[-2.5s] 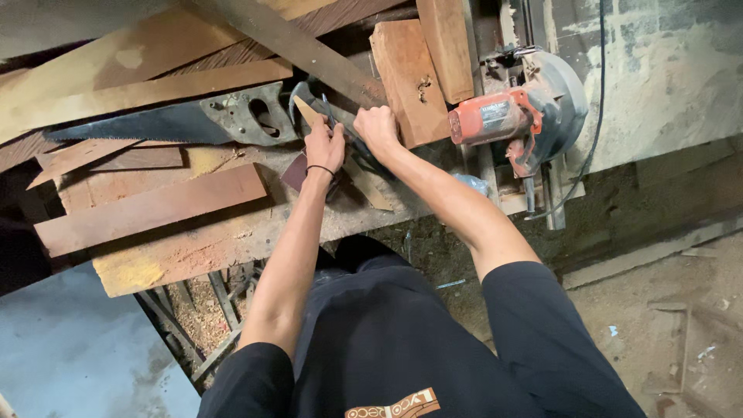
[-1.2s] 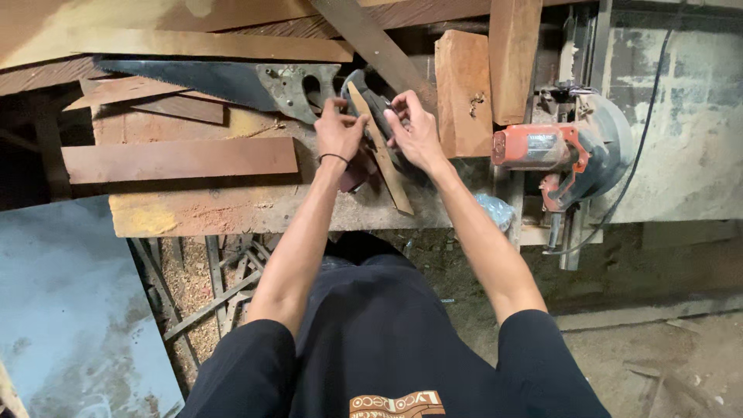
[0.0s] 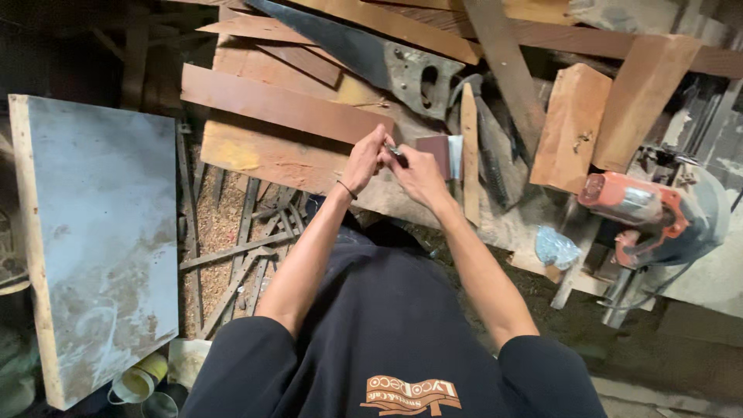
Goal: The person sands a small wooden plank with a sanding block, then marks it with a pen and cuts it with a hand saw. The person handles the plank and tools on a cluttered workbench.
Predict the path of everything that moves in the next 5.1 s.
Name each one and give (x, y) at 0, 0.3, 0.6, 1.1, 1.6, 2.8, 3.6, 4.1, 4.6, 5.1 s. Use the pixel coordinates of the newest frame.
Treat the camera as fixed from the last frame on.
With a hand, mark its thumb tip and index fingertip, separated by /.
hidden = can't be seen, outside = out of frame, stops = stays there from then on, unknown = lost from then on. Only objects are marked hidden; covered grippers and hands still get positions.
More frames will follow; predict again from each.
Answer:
dark ballpoint pen: (395, 152) (356, 144) (332, 115) (359, 68) (366, 100) (425, 177) (431, 177) (433, 178) (419, 165) (398, 147)
long yellow wood-grain strip: (377, 20) (377, 20) (377, 20) (377, 20) (357, 11) (293, 130) (301, 132) (302, 131) (296, 128) (290, 121)
left hand: (382, 131)/(387, 149) (349, 127)/(350, 128) (304, 94)/(306, 97) (270, 23)/(268, 4) (352, 28)/(360, 2) (241, 118)/(224, 91) (203, 111)/(195, 104) (199, 109)/(192, 102) (201, 108)/(193, 101) (198, 102)/(191, 96)
right hand: (388, 156)/(397, 155) (350, 142)/(357, 142) (327, 117)/(335, 122) (349, 71)/(358, 72) (354, 90)/(362, 98) (408, 158)/(434, 161) (415, 158)/(438, 160) (415, 159)/(439, 156) (398, 154)/(425, 157) (379, 140)/(395, 130)

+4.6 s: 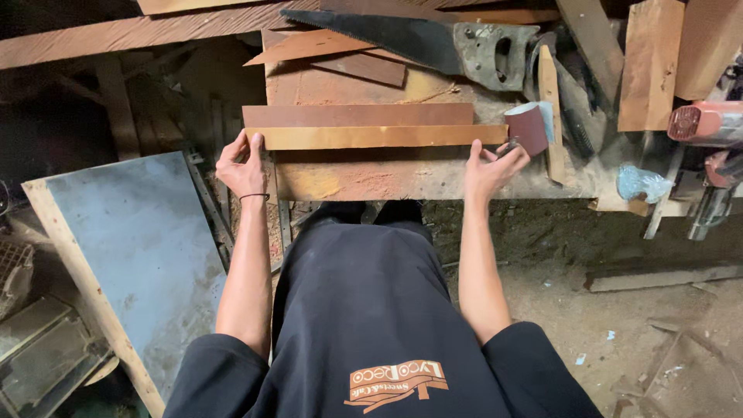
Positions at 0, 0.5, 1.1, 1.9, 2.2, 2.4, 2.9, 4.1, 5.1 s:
dark ballpoint pen: (504, 149) (486, 136) (486, 124) (477, 126) (481, 123) (484, 116) (474, 109) (486, 112) (365, 201)
long yellow wood-grain strip: (376, 137) (375, 133) (372, 134) (371, 134) (373, 131) (368, 123) (371, 119) (373, 125) (378, 141)
left hand: (256, 135)/(244, 128) (255, 130)/(242, 124) (252, 130)/(239, 123) (252, 129)/(240, 124) (251, 128)/(241, 124) (247, 124)/(238, 121) (252, 118)/(239, 108) (246, 119)/(233, 110) (362, 200)/(362, 197)
right hand: (477, 141)/(509, 139) (463, 132)/(480, 119) (458, 130)/(474, 127) (457, 148)/(474, 122) (466, 142)/(481, 126) (468, 132)/(483, 116) (456, 131)/(473, 110) (472, 143)/(482, 116) (368, 207)/(370, 199)

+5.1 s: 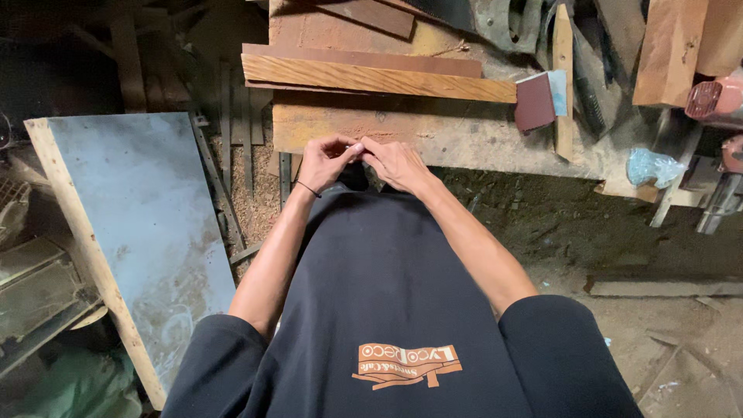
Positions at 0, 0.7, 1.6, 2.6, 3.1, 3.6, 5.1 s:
dark ballpoint pen: (361, 151) (395, 112) (398, 122) (358, 133) (340, 138) (359, 138) (370, 128)
left hand: (358, 149)/(359, 148) (349, 128)/(357, 127) (363, 136)/(369, 134) (281, 137)/(253, 100) (285, 135)/(253, 95) (280, 127)/(238, 91) (360, 152)/(357, 99)
right hand: (363, 155)/(366, 148) (409, 106)/(402, 103) (400, 120)/(395, 118) (322, 140)/(312, 98) (349, 147)/(344, 97) (365, 146)/(364, 97) (361, 145)/(364, 100)

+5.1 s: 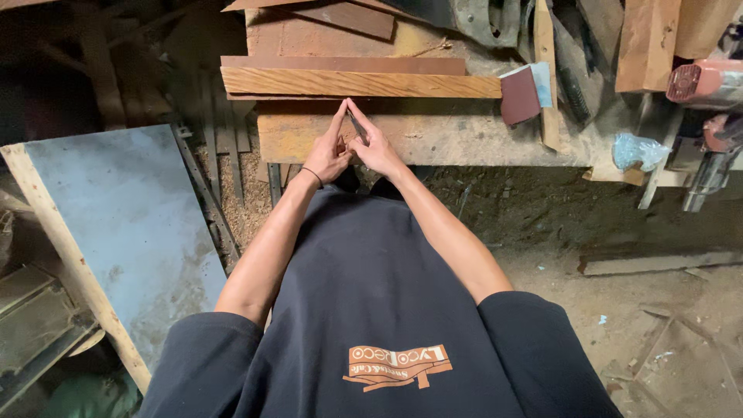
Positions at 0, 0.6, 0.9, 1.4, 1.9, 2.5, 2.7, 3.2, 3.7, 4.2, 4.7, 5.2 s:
dark ballpoint pen: (358, 128) (440, 123) (451, 122) (405, 101) (390, 65) (389, 69) (398, 32) (385, 78) (390, 90) stops
long yellow wood-grain strip: (362, 84) (362, 84) (362, 84) (362, 84) (362, 84) (363, 73) (373, 28) outside stops
right hand: (350, 146)/(350, 100) (424, 139)/(449, 106) (438, 137)/(467, 104) (405, 102)/(400, 91) (375, 47)/(367, 61) (375, 80)/(379, 63) (385, 38)/(387, 21) (366, 76)/(360, 73) (362, 91)/(372, 90) stops

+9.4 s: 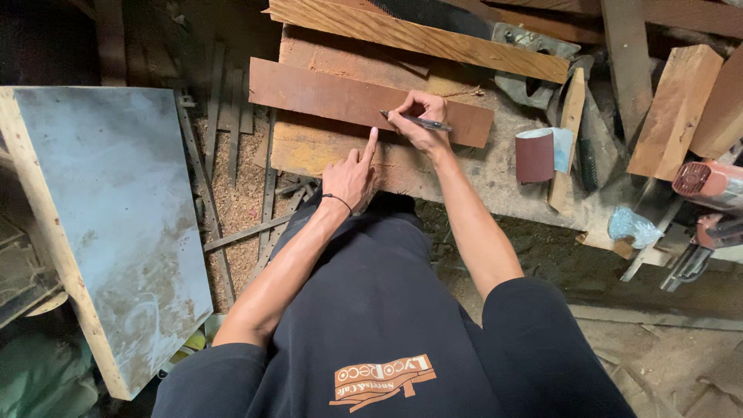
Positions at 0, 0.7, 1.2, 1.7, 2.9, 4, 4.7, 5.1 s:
dark ballpoint pen: (417, 121) (416, 124) (415, 121) (417, 117) (422, 102) (419, 112) (411, 113) (412, 114)
left hand: (374, 174)/(373, 130) (375, 174)/(374, 130) (375, 174)/(374, 129) (374, 175)/(373, 128) (373, 170)/(371, 128) (344, 87)/(342, 66) (348, 67)/(339, 67) (347, 67)/(338, 67)
right hand: (391, 113)/(399, 117) (391, 116)/(399, 119) (390, 110)/(398, 113) (391, 106)/(400, 110) (393, 91)/(402, 97) (390, 102)/(402, 103) (380, 98)/(396, 103) (382, 99)/(395, 105)

